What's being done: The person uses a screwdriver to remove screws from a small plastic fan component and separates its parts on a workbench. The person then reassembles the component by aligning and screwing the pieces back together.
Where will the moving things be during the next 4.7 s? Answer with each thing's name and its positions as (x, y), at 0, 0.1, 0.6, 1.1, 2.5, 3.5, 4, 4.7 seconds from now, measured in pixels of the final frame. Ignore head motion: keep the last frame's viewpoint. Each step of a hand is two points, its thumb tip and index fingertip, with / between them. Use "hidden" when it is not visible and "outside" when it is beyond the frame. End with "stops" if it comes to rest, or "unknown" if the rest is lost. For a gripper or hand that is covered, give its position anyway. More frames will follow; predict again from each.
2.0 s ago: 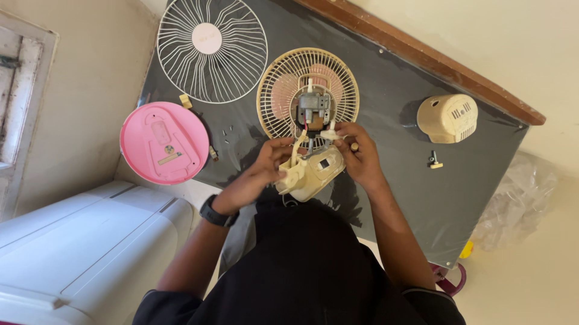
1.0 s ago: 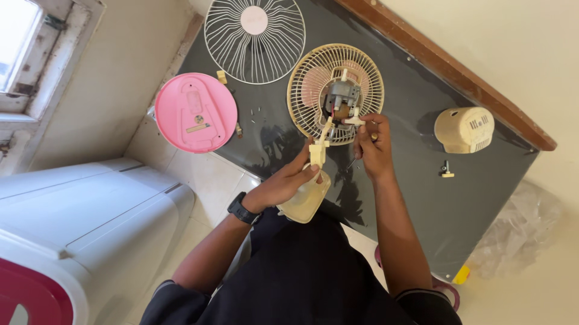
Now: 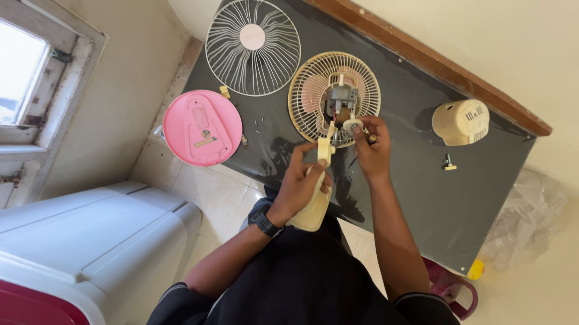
cream plastic fan stand: (312, 206) (312, 206) (325, 207) (323, 214) (329, 208) (337, 205) (341, 204) (349, 211)
small cream plastic pivot bracket: (325, 150) (325, 149) (325, 151) (328, 155) (327, 154) (336, 155) (336, 149) (341, 153)
purple-handled screwdriver: (371, 140) (370, 140) (372, 136) (373, 137) (369, 151) (374, 144) (373, 141) (364, 159)
left hand: (322, 164)/(318, 148) (325, 162)/(319, 147) (325, 166)/(322, 169) (331, 171)/(323, 168) (317, 158)/(334, 171) (325, 161)/(345, 175) (325, 159)/(344, 168) (335, 166)/(341, 170)
right hand: (357, 128)/(361, 120) (356, 129)/(360, 121) (356, 126)/(358, 119) (357, 129)/(360, 122) (356, 140)/(356, 130) (366, 131)/(364, 124) (366, 127)/(363, 119) (369, 126)/(363, 120)

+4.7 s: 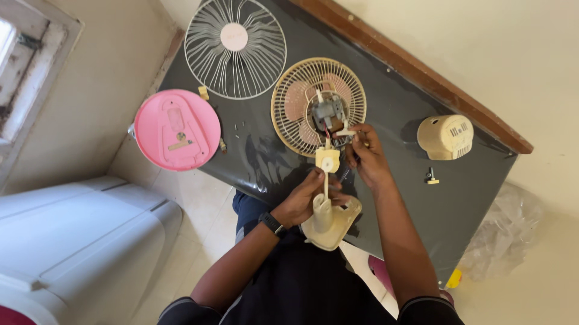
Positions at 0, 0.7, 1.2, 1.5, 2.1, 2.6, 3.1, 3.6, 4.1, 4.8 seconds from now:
cream plastic fan stand: (329, 222) (280, 192) (284, 189) stops
small cream plastic pivot bracket: (327, 160) (314, 144) (303, 145) (303, 145) (303, 145) (303, 145) (303, 145) (299, 149) (290, 153) (283, 166)
white plastic gear with metal link arm: (346, 133) (346, 155) (334, 159) (334, 162) (332, 171) (339, 169) (329, 159) stops
purple-handled screwdriver: (349, 168) (362, 170) (349, 175) (349, 178) (375, 203) (383, 188) (400, 175) (372, 168) (366, 169) (356, 171)
left hand: (320, 173)/(327, 177) (297, 165)/(299, 142) (327, 191)/(327, 180) (323, 161)/(329, 152) (331, 167)/(332, 161) (334, 168)/(339, 163) (304, 178)/(300, 147) (304, 157)/(303, 138) (297, 158)/(290, 143) (283, 175)/(293, 160)
right hand: (356, 135)/(350, 128) (350, 159)/(352, 151) (336, 164)/(338, 157) (338, 166)/(340, 160) (387, 192)/(390, 185) (401, 183)/(402, 182) (406, 171)/(417, 170) (380, 162)/(383, 160) (308, 149)/(299, 139) (370, 138)/(370, 140)

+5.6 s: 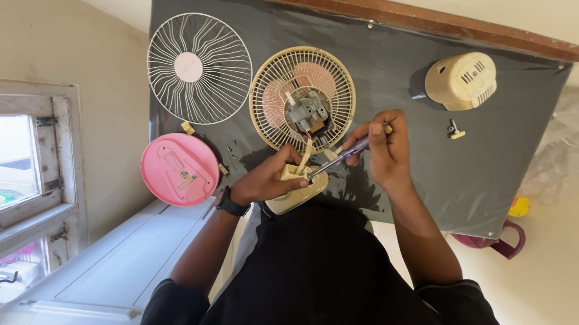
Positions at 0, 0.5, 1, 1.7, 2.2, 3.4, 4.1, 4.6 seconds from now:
right hand: (377, 125)/(374, 125) (373, 125)/(372, 124) (373, 122)/(372, 123) (358, 131)/(362, 128) (352, 140)/(359, 133) (353, 142)/(363, 129) (352, 147)/(361, 135) (352, 146)/(361, 134)

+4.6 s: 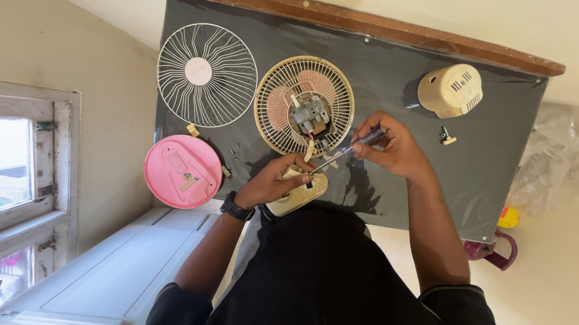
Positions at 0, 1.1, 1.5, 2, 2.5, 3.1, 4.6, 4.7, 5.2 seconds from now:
right hand: (355, 148)/(363, 137) (355, 148)/(363, 137) (353, 151)/(356, 140) (350, 149)/(354, 145) (353, 142)/(359, 148) (353, 154)/(360, 126) (354, 145)/(360, 106) (353, 149)/(371, 99) (351, 156)/(357, 108)

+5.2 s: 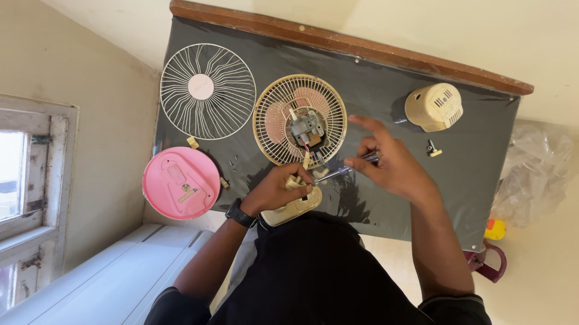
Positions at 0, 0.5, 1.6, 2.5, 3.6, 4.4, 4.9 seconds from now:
purple-handled screwdriver: (349, 167) (348, 167) (354, 150) (351, 164) (333, 179) stops
left hand: (311, 190)/(309, 184) (311, 187)/(311, 183) (312, 187)/(312, 184) (315, 192)/(313, 184) (312, 198)/(308, 170) (309, 196)/(302, 161) (309, 196)/(302, 161)
right hand: (348, 166)/(353, 121) (343, 168)/(354, 122) (357, 141)/(368, 116) (334, 168)/(334, 163) (316, 186)/(317, 185) (314, 186)/(312, 181) (315, 189)/(312, 185)

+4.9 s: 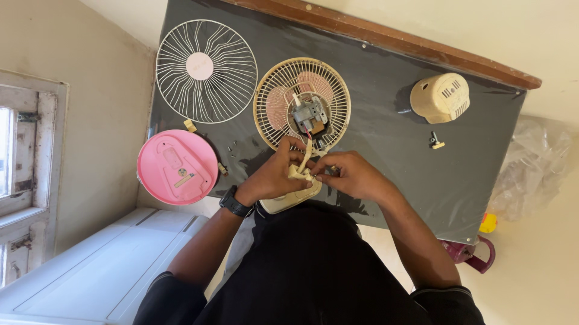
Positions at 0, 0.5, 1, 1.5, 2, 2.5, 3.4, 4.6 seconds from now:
white plastic gear with metal link arm: (327, 166) (327, 166) (327, 166) (327, 166) (327, 166) (334, 173) (410, 182) (434, 164)
purple-handled screwdriver: (332, 170) (332, 168) (332, 170) (362, 157) (374, 155) (337, 188) (403, 194) (440, 180)
left hand: (310, 185)/(303, 150) (310, 184)/(304, 148) (310, 186)/(305, 150) (311, 185)/(307, 155) (308, 181)/(306, 152) (306, 173)/(297, 152) (365, 170)/(372, 151) (371, 154)/(379, 146)
right hand: (317, 178)/(313, 175) (315, 177)/(319, 177) (317, 180)/(316, 175) (354, 168)/(351, 159) (368, 153)/(372, 147) (320, 176)/(330, 161) (422, 159)/(419, 144) (443, 187)/(449, 178)

